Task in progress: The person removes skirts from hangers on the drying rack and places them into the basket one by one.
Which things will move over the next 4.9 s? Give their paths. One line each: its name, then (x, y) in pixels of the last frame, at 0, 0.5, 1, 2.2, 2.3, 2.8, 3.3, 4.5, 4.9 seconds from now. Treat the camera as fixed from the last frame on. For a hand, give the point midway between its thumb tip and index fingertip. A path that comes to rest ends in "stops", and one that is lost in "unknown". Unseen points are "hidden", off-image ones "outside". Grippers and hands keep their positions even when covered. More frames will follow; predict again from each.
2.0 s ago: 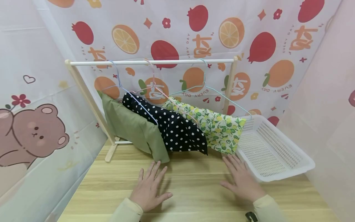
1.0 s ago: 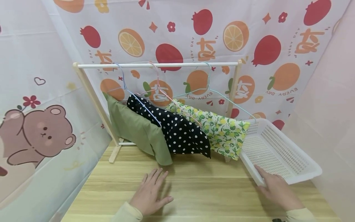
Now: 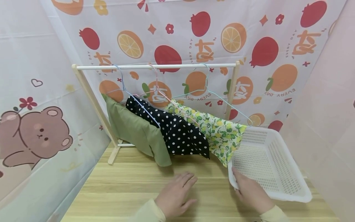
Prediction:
white plastic basket: (264, 164) (258, 171) (252, 177) (243, 183) (240, 183) (227, 185) (221, 186) (212, 189) (211, 189)
left hand: (188, 189) (207, 192) (203, 190) (185, 171) (183, 170) (174, 167) (167, 169) (160, 168) (158, 172)
right hand: (226, 179) (214, 175) (200, 175) (196, 185) (199, 183) (222, 172) (251, 170) (247, 179) (246, 180)

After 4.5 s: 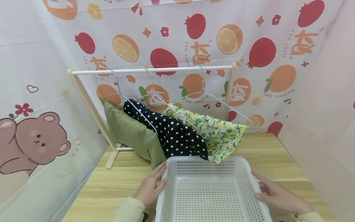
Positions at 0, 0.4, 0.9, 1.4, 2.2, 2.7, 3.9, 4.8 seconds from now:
white plastic basket: (210, 194) (208, 194) (207, 190) (206, 188) (204, 187) (195, 186) stops
left hand: (157, 172) (155, 177) (155, 182) (154, 177) (151, 178) (150, 186) (154, 190) (155, 189)
right hand: (246, 183) (244, 184) (241, 179) (237, 175) (240, 173) (216, 164) (131, 121) (136, 115)

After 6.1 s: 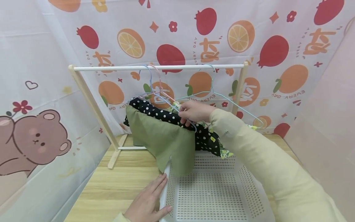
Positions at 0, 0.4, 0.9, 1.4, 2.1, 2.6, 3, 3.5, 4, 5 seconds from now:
olive green skirt: (164, 141) (162, 143) (162, 142) (166, 142) (175, 140) (182, 141) (200, 148) (210, 153) (213, 155) (202, 153)
blue wire hanger: (157, 98) (154, 97) (153, 97) (155, 93) (165, 89) (173, 90) (195, 98) (208, 103) (222, 97) (227, 102)
left hand: (160, 194) (159, 194) (159, 195) (159, 194) (159, 194) (160, 195) (160, 195) (160, 194) (161, 195) (157, 171)
right hand: (169, 115) (151, 105) (143, 97) (146, 91) (161, 88) (170, 89) (186, 97) (196, 104) (213, 96) (221, 106)

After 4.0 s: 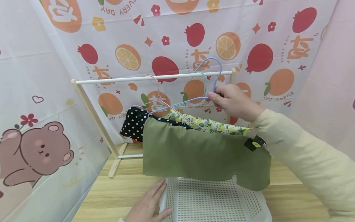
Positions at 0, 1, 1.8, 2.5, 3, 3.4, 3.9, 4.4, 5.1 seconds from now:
olive green skirt: (206, 154) (196, 153) (201, 166) (205, 172) (210, 177) (212, 179) (214, 179) (218, 180) (221, 181)
blue wire hanger: (211, 101) (215, 105) (228, 124) (231, 137) (234, 141) (235, 142) (237, 141) (239, 139) (240, 138)
left hand: (159, 197) (155, 173) (142, 139) (158, 132) (164, 146) (167, 151) (171, 162) (180, 173) (187, 188)
right hand: (202, 100) (209, 109) (224, 129) (223, 141) (225, 143) (228, 143) (230, 142) (232, 141) (233, 138)

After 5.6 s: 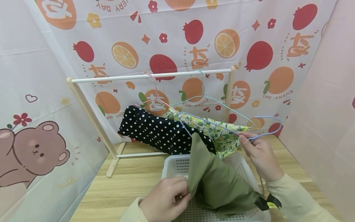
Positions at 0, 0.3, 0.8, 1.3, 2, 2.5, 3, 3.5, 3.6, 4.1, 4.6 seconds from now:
olive green skirt: (219, 181) (217, 181) (215, 179) (208, 180) (207, 181) (208, 180) (207, 182) (204, 179) (204, 178) (207, 184) (213, 193)
blue wire hanger: (237, 135) (234, 134) (233, 134) (224, 139) (221, 145) (219, 146) (216, 144) (221, 136) (222, 134) (216, 141) (212, 143)
left hand: (176, 199) (173, 203) (171, 200) (169, 161) (170, 169) (171, 172) (165, 174) (152, 173) (150, 173) (165, 164) (176, 177)
right hand: (230, 136) (228, 134) (226, 134) (218, 141) (217, 147) (215, 149) (211, 146) (214, 140) (215, 137) (210, 143) (208, 146)

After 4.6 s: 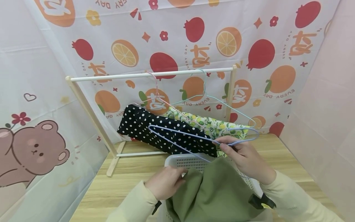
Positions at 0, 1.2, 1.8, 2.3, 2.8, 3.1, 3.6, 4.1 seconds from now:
blue wire hanger: (214, 142) (233, 135) (207, 155) (195, 173) (193, 173) (193, 169) (189, 164) (192, 161)
left hand: (177, 177) (165, 175) (148, 163) (143, 159) (145, 178) (139, 177) (135, 175) (139, 174)
right hand: (209, 146) (231, 143) (202, 159) (189, 172) (187, 175) (199, 174) (222, 181) (229, 178)

